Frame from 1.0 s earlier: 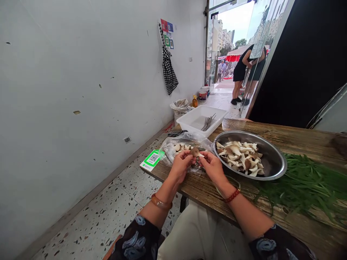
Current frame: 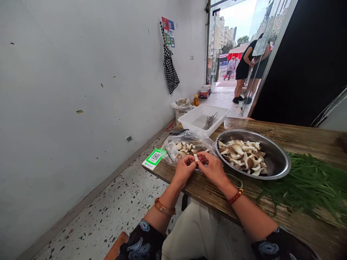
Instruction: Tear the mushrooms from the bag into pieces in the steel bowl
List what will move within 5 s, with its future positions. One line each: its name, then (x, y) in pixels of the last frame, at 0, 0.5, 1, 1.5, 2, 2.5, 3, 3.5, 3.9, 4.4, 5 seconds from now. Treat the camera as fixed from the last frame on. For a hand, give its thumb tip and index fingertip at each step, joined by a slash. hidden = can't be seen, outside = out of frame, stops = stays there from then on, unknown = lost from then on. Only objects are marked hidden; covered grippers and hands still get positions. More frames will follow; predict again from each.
left hand: (198, 162)/(197, 161) (198, 165)/(198, 164) (200, 164)/(198, 163) (197, 164)/(197, 164) (195, 162)/(195, 164) (195, 159)/(195, 159) (199, 153)/(196, 151) (230, 135)/(229, 126) (201, 149)/(202, 150) (202, 154)/(202, 154) (199, 157)/(207, 154)
right hand: (199, 162)/(196, 156) (199, 164)/(197, 158) (199, 165)/(198, 159) (199, 164)/(198, 161) (200, 165)/(198, 162) (200, 159)/(198, 155) (200, 157)/(197, 152) (199, 161)/(195, 161) (206, 156)/(201, 149) (209, 158)/(206, 147) (208, 157)/(203, 147)

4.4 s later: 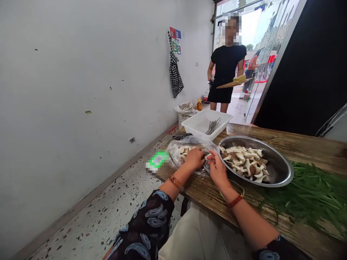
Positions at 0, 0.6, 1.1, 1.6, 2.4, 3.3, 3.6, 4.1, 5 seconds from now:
oyster mushroom: hidden hidden (201, 159) (198, 158) (198, 162) (198, 165) (199, 166) (199, 167) (200, 163)
left hand: (204, 159)/(205, 158) (201, 161)/(209, 159) (201, 160)/(205, 157) (201, 158)/(199, 156) (200, 166)/(198, 163) (200, 167)/(200, 166) (201, 168)/(200, 168) (201, 168)/(200, 168) (200, 164)/(201, 162)
right hand: (211, 162)/(208, 152) (210, 162)/(206, 151) (209, 160)/(202, 150) (202, 161)/(201, 152) (201, 165)/(198, 161) (202, 168)/(198, 163) (203, 169)/(198, 165) (200, 167)/(199, 167) (201, 165)/(202, 161)

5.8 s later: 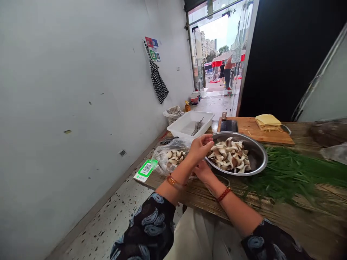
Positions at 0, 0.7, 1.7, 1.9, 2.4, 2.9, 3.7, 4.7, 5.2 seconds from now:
oyster mushroom: hidden hidden (171, 153) (178, 159) (183, 166) (187, 161) (188, 165) (181, 162) (219, 135)
left hand: (214, 144)/(214, 138) (166, 164)/(166, 166) (170, 153)/(173, 151) (176, 155)/(181, 153) (184, 158)/(183, 159) (188, 163)/(187, 161) (187, 169)/(189, 168) (186, 161)/(184, 159) (217, 140)/(217, 132)
right hand: (188, 166)/(189, 168) (192, 165)/(189, 158) (190, 165)/(188, 158) (191, 162)/(188, 156) (188, 165)/(189, 163) (190, 165)/(189, 161) (192, 168)/(188, 166) (186, 165)/(188, 159) (188, 164)/(189, 163)

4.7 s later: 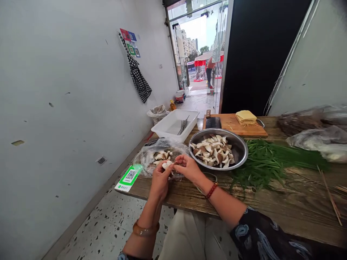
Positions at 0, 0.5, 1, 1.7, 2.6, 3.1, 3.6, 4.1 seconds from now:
oyster mushroom: (168, 165) (204, 133) hidden hidden hidden hidden hidden hidden
oyster mushroom: hidden hidden hidden (166, 166) (175, 168) (176, 170) (175, 170) (169, 166)
left hand: (173, 164)/(171, 162) (203, 139)/(202, 130) (162, 159)/(164, 157) (166, 171)/(166, 170) (177, 171)/(176, 170) (177, 172)/(176, 171) (173, 169)/(175, 169) (171, 166)/(170, 164)
right hand: (173, 167)/(175, 161) (176, 167)/(176, 165) (182, 164)/(178, 159) (180, 167)/(176, 161) (180, 170)/(174, 164) (179, 171)/(176, 166) (179, 170)/(178, 166) (175, 168)/(176, 162)

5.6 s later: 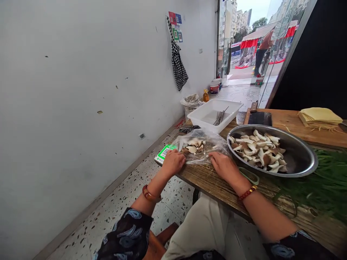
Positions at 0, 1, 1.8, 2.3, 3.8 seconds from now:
oyster mushroom: hidden (191, 145) (206, 152) stops
left hand: (186, 158)/(184, 163) (192, 147)/(191, 147) (205, 149)/(204, 150) (209, 155)/(208, 154) (207, 152)/(205, 155)
right hand: (212, 159)/(207, 158) (211, 157)/(206, 155) (213, 154)/(208, 150) (212, 156)/(209, 155) (209, 154)/(208, 155)

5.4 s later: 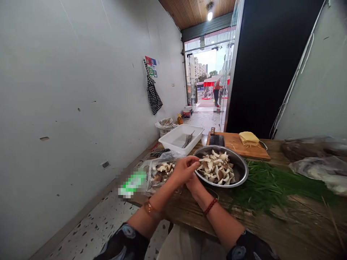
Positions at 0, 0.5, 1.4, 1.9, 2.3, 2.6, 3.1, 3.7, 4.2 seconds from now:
oyster mushroom: hidden hidden (160, 177) (169, 177) (175, 180) (177, 182) (174, 178) stops
left hand: (198, 164)/(199, 161) (156, 177)/(161, 173) (157, 181)/(158, 181) (167, 176)/(166, 171) (173, 182)/(172, 172) (174, 186)/(176, 183) (175, 184)/(173, 180) (176, 184)/(177, 182) (177, 179)/(175, 175)
right hand: (178, 172)/(176, 173) (178, 183)/(175, 180) (175, 193)/(171, 194) (176, 182)/(174, 174) (178, 178)/(176, 179) stops

